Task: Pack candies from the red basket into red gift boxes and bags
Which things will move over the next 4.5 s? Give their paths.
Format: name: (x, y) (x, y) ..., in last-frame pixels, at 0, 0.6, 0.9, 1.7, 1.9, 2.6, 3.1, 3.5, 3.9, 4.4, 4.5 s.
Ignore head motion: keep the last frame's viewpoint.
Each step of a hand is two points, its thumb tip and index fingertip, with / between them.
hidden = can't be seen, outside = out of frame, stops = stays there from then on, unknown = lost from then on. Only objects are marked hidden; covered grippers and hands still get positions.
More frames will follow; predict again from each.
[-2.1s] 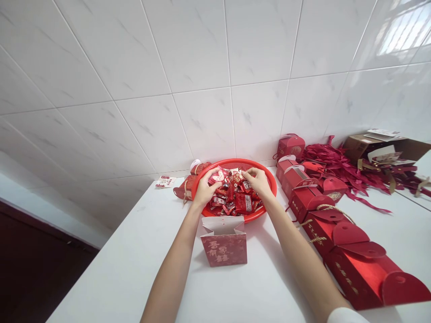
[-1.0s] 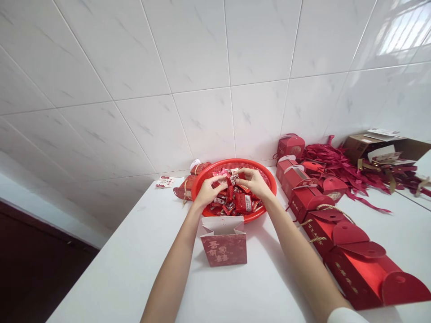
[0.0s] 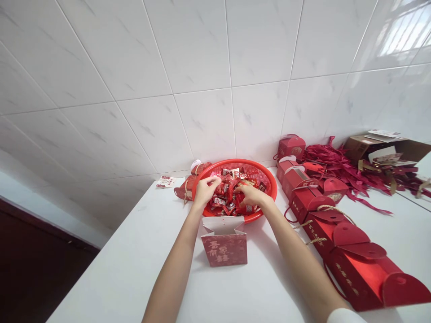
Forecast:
left hand: (220, 180)/(221, 180) (221, 181)/(222, 180) (220, 181)/(222, 180) (222, 182)/(222, 181) (222, 183)/(224, 181) (223, 183)/(224, 183) (223, 184)/(225, 184) (223, 184)/(224, 184) (224, 184)/(225, 183) (234, 190)/(234, 189) (235, 191)/(235, 192)
right hand: (242, 208)/(232, 197) (240, 208)/(244, 200) (236, 202)/(242, 196) (239, 198)/(239, 200) (239, 204)/(238, 203) (242, 217)/(238, 214) (244, 219)/(236, 211) (244, 216)/(238, 213) (237, 196)/(238, 195) (235, 183)/(237, 181) (233, 184)/(236, 180)

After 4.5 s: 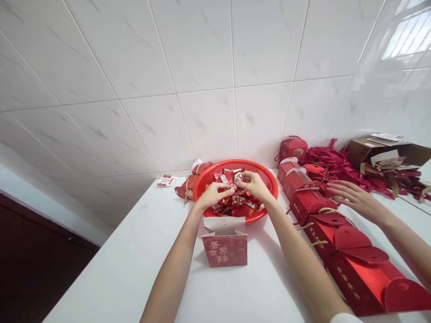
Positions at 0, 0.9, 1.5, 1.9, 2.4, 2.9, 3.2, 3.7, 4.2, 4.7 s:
left hand: (236, 191)/(236, 192) (235, 189)/(233, 194) (225, 181)/(227, 175) (226, 183)/(227, 173) (224, 183)/(226, 177) (233, 188)/(232, 178) (229, 183)/(227, 178) (229, 184)/(226, 181) stops
right hand: (235, 184)/(237, 180) (234, 183)/(236, 177) (236, 179)/(239, 179) (237, 181)/(234, 177) (242, 185)/(231, 179) (241, 189)/(224, 180) (245, 191)/(238, 191) (248, 216)/(242, 207) (248, 218)/(243, 216) (243, 217)/(237, 219)

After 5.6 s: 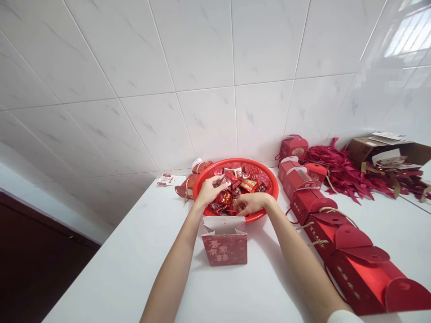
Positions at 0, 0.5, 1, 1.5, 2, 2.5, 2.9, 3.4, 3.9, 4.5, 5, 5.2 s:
right hand: (238, 217)/(236, 217) (236, 209)/(234, 211) (233, 190)/(235, 195) (234, 182)/(244, 189) (235, 179)/(247, 187) (238, 183)/(236, 188) (238, 185)/(235, 182) (239, 178)/(239, 178) (241, 178)/(239, 177) (240, 202)/(242, 200) (246, 219)/(239, 208) (244, 218)/(242, 211)

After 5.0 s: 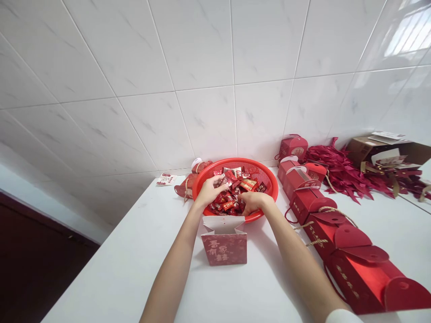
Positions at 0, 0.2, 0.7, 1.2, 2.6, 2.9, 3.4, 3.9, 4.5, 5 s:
left hand: (229, 185)/(227, 179) (229, 186)/(227, 179) (230, 186)/(228, 180) (230, 186)/(228, 180) (226, 182)/(227, 175) (227, 183)/(228, 179) (225, 184)/(223, 176) (222, 182)/(219, 175) (224, 185)/(222, 174) (224, 185)/(222, 172)
right hand: (245, 218)/(239, 207) (243, 217)/(241, 211) (236, 213)/(241, 207) (239, 216)/(242, 211) (232, 177)/(239, 177) (235, 181)/(238, 178) (238, 184)/(230, 182) (245, 186)/(234, 184) (248, 203)/(247, 206) (244, 209)/(236, 203)

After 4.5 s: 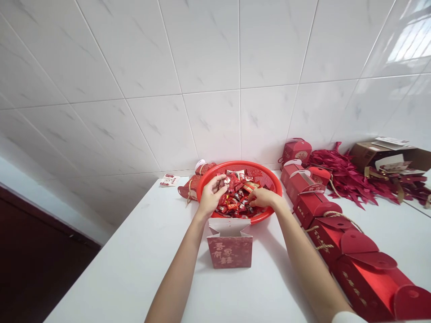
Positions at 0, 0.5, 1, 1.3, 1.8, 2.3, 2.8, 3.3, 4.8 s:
handful of pink and red wrapped candies: (223, 183) (222, 183) (223, 184) (222, 186) (227, 190) (227, 190) (222, 189) (219, 189) (226, 193)
red snack packet with yellow print: hidden hidden hidden hidden (243, 187) (242, 189) (238, 191) (231, 184) (244, 175)
left hand: (229, 187)/(227, 176) (229, 187)/(227, 174) (229, 188)/(228, 176) (230, 188)/(232, 182) (237, 188)/(235, 190) (238, 189)/(228, 199) (235, 186)/(237, 190) (222, 179)/(222, 190) (228, 203)/(226, 187)
right hand: (252, 206)/(251, 208) (248, 211)/(240, 206) (257, 203)/(245, 197) (259, 200)/(248, 196) (238, 186)/(245, 181) (243, 178)/(247, 182) (237, 177)/(242, 179) (234, 190)/(238, 189) (256, 171)/(255, 174)

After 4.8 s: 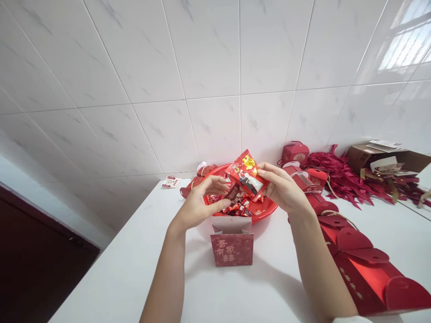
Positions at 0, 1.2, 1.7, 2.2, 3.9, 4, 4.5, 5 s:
handful of pink and red wrapped candies: (229, 192) (231, 226) hidden hidden hidden hidden hidden hidden
red snack packet with yellow print: (246, 175) (231, 207) (233, 218) (234, 234) hidden hidden hidden hidden
small dark wrapped candy: hidden hidden hidden hidden (235, 207) (236, 206) (242, 195) (240, 188)
left hand: (231, 201)/(228, 187) (223, 235)/(230, 224) (223, 235)/(229, 220) (222, 237)/(228, 219) (233, 221)/(228, 218) (233, 219)/(229, 218) (241, 204)/(236, 210) (237, 192)/(237, 184)
right hand: (256, 171)/(255, 174) (237, 199)/(242, 204) (239, 208)/(238, 214) (237, 210)/(236, 212) (241, 219)/(236, 212) (242, 219)/(237, 213) (245, 198)/(242, 198) (245, 190)/(240, 186)

